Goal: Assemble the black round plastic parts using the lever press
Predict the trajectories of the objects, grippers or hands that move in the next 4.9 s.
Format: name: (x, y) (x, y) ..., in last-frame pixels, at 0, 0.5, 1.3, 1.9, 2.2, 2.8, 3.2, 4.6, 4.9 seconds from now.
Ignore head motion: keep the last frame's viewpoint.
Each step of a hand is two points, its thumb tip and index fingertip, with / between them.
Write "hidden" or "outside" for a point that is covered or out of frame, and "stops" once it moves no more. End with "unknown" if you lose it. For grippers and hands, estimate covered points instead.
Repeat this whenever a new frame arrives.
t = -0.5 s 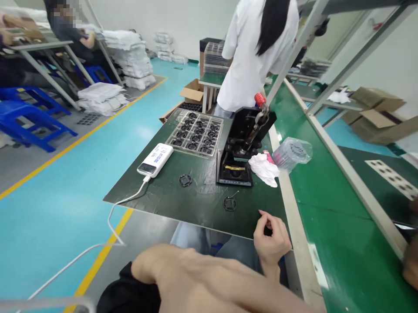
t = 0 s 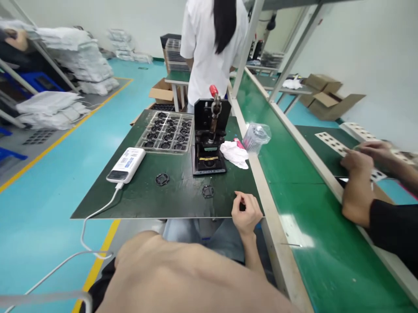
black round plastic part: (208, 191) (208, 191) (205, 190) (210, 161) (209, 161) (207, 163) (206, 162) (232, 151) (287, 154)
black round plastic part: (180, 146) (180, 146) (180, 146) (180, 146) (180, 146) (180, 146) (180, 146) hidden (200, 175)
red-handled press lever: (214, 91) (214, 91) (214, 91) (214, 91) (214, 91) (225, 122) (220, 79) (214, 93) (214, 93)
thin metal pin tool: (208, 183) (208, 183) (245, 177) hidden hidden hidden hidden hidden hidden
right hand: (242, 197)/(236, 194) (239, 195)/(233, 194) (237, 178)/(236, 182) (262, 189)/(254, 183) (266, 110)/(250, 110) (215, 120)/(218, 115) (215, 73)/(215, 83) (234, 152)/(236, 157) (277, 146)/(275, 157)

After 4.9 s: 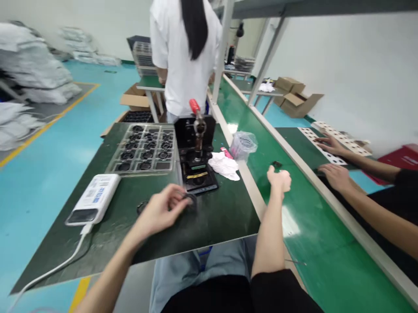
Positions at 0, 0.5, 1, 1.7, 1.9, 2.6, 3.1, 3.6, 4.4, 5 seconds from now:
black round plastic part: (277, 165) (267, 155) hidden hidden hidden hidden hidden hidden hidden hidden
black round plastic part: (189, 200) (203, 214) (200, 218) (202, 216) (201, 212) (202, 214) (198, 216) (202, 214) (199, 213) (198, 216)
thin metal pin tool: hidden (221, 174) (202, 173) (217, 204) (218, 205) (212, 203) (222, 201) (232, 199) (205, 201) (207, 200)
left hand: (188, 199)/(183, 196) (207, 222)/(202, 208) (200, 225)/(201, 210) (203, 225)/(200, 207) (197, 220)/(200, 204) (202, 222)/(196, 201) (199, 221)/(196, 205) (204, 221)/(197, 208) (200, 222)/(195, 204) (199, 222)/(195, 202)
right hand: (265, 155)/(264, 166) (216, 177)/(210, 177) (198, 172)/(195, 176) (207, 207)/(207, 212) (210, 206)/(207, 208) (206, 203)/(203, 208) (202, 204)/(201, 212) (227, 204)/(230, 192) (203, 204)/(198, 206) (202, 207)/(196, 209)

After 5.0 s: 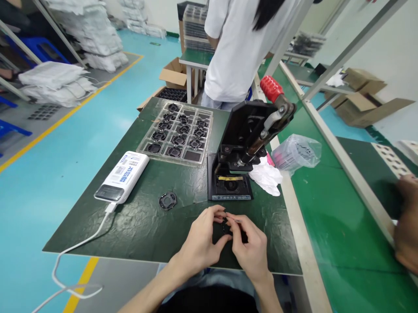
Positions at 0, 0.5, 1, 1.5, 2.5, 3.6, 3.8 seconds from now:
black round plastic part: (225, 228) (233, 233) (252, 208) (241, 199) (242, 198) (239, 197) (244, 197)
red-handled press lever: (271, 88) (271, 88) (271, 88) (267, 89) (313, 86) (272, 88) (272, 88)
thin metal pin tool: (243, 214) (245, 214) (309, 225) hidden hidden hidden hidden
left hand: (225, 234)/(225, 211) (226, 234)/(226, 214) (234, 201)/(230, 187) (231, 194)/(221, 176) (229, 195)/(218, 174) (230, 196)/(216, 181) (220, 194)/(208, 177)
right hand: (234, 221)/(226, 221) (248, 216)/(241, 221) (326, 233)/(308, 218) (270, 70)/(276, 98) (287, 94)/(296, 73) (272, 160)/(268, 173) (232, 182)/(244, 186)

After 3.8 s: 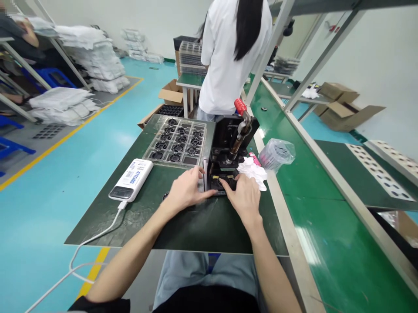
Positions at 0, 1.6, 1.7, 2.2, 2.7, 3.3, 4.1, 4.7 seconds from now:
black round plastic part: (229, 183) (311, 182) hidden hidden hidden hidden hidden hidden
black round plastic part: (174, 157) (219, 220) (220, 220) (218, 224) (220, 217) (223, 220) (215, 219) (212, 219)
left hand: (214, 188)/(203, 175) (223, 218)/(223, 210) (225, 227)/(224, 211) (218, 230)/(222, 217) (224, 224)/(220, 207) (227, 227)/(223, 208) (219, 229)/(216, 207) (217, 226)/(214, 208)

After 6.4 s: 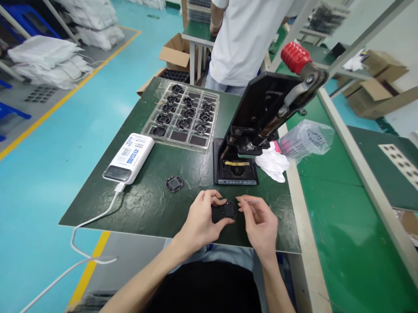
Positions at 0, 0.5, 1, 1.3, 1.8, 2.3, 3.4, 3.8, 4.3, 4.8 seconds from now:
black round plastic part: (228, 210) (228, 210) (227, 209) (226, 209) (224, 210) (234, 203) (237, 171) stops
red-handled press lever: (296, 57) (296, 57) (296, 57) (296, 57) (296, 57) (296, 57) (301, 45) (307, 45) (306, 131) (319, 119)
thin metal pin tool: (249, 203) (251, 202) hidden hidden hidden (278, 204) outside outside hidden hidden
left hand: (228, 218)/(221, 202) (229, 219)/(221, 202) (228, 218)/(222, 203) (228, 218)/(221, 202) (224, 216)/(222, 203) (235, 208)/(226, 187) (238, 178)/(236, 167) (236, 181)/(239, 175) (237, 178)/(224, 167) (237, 179)/(225, 171)
right hand: (242, 202)/(242, 198) (248, 203)/(245, 199) (239, 203)/(233, 204) (238, 204)/(233, 205) (235, 203)/(231, 209) (290, 202)/(277, 201) outside/(317, 24) outside/(337, 20) (317, 167)/(292, 165) (337, 129)/(301, 131)

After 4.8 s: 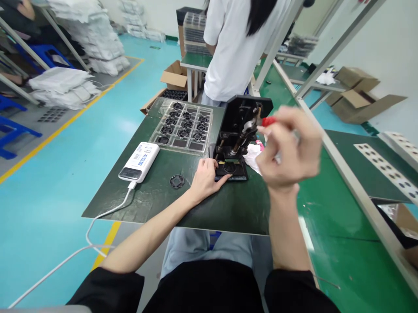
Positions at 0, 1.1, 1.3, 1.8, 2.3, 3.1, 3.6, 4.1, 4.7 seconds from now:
black round plastic part: (229, 168) (226, 167) (227, 166) (227, 166) (230, 173) (344, 210) (328, 163) (316, 161) (316, 161)
black round plastic part: (163, 139) (164, 139) (166, 135) (217, 204) (218, 204) (219, 205) (221, 204) (222, 200) (225, 204)
red-handled press lever: (271, 123) (254, 85) stops
left hand: (229, 175)/(218, 169) (166, 139)/(160, 141) (167, 134)/(162, 137) (216, 195)/(215, 192) (226, 174)/(225, 169) (220, 214)/(224, 193) (225, 209)/(223, 192) (227, 207)/(225, 188) (225, 210)/(226, 192)
right hand: (267, 126)/(255, 129) (232, 162)/(229, 164) (232, 162)/(229, 163) (232, 162)/(229, 168) (234, 167)/(229, 170) (348, 207)/(346, 209) (327, 158)/(331, 162) (316, 240)/(312, 233) (235, 197)/(232, 201)

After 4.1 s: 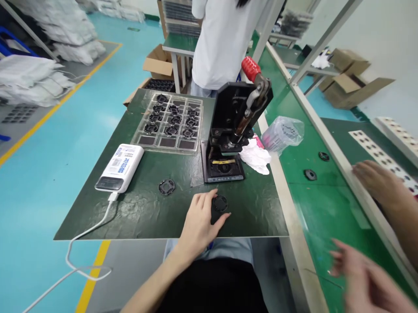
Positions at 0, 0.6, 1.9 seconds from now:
right hand: (322, 246)/(316, 237) (233, 201)/(229, 205) (239, 199)/(235, 197)

